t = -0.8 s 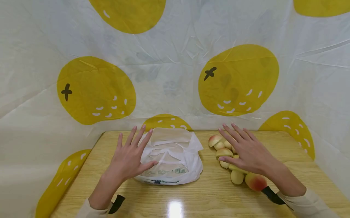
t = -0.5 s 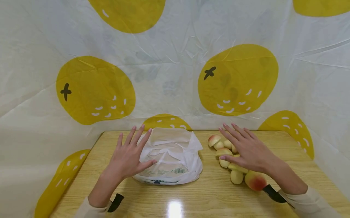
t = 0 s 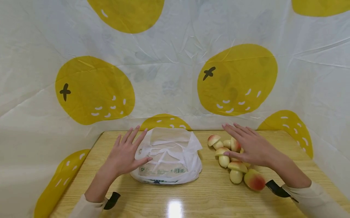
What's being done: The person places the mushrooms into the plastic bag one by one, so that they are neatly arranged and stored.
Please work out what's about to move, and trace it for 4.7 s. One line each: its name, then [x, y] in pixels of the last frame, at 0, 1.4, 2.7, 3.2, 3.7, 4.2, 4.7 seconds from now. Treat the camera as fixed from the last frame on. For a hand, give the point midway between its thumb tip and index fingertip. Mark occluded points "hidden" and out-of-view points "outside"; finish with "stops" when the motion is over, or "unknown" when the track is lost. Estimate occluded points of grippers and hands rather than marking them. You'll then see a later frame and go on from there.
left hand: [151, 145] [141, 151] stops
right hand: [227, 140] [239, 139] [252, 147] [254, 149] [256, 148] [254, 148] [252, 148]

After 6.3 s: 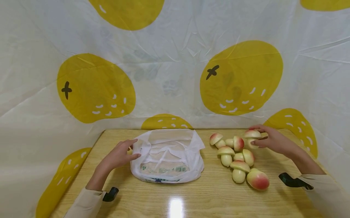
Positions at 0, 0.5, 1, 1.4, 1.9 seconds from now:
cream mushroom with red-tipped cap: [253, 137] [244, 133] [231, 129] [219, 127] [204, 127]
right hand: [254, 137] [245, 132] [233, 128] [221, 127] [205, 127]

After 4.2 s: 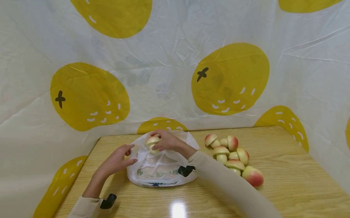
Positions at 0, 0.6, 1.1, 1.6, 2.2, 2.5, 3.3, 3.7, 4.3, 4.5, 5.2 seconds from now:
cream mushroom with red-tipped cap: [153, 144] [150, 148] stops
right hand: [153, 144] [150, 147] [151, 148] [155, 145] [164, 143] [169, 140] [200, 134] [212, 134] [224, 134] [227, 135] [230, 138]

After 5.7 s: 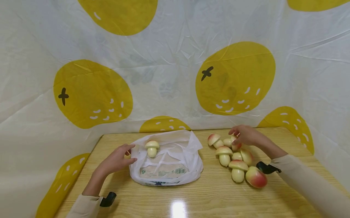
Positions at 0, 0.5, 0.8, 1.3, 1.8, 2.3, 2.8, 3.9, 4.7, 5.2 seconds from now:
cream mushroom with red-tipped cap: [233, 142] [233, 142] [234, 141] [236, 141] [238, 141] [239, 142] [239, 141] [237, 138] [229, 131] [220, 128]
right hand: [235, 140] [237, 139] [238, 139] [238, 137] [239, 137] [242, 138] [241, 139] [240, 134] [232, 128] [223, 125]

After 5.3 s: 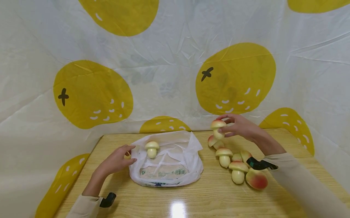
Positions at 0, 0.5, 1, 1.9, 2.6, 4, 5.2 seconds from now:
cream mushroom with red-tipped cap: [219, 128] [208, 128] [194, 130] [180, 134] [172, 141] [166, 147] [164, 147]
right hand: [222, 126] [210, 127] [197, 129] [181, 133] [173, 138] [168, 145] [169, 143]

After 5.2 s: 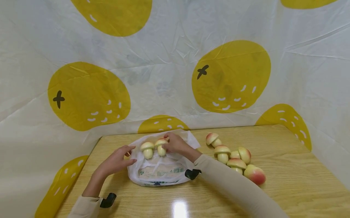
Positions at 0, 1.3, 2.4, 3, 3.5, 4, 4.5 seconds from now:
right hand: [166, 142] [199, 132] [216, 136] [216, 138] [214, 138] [214, 140] [213, 134]

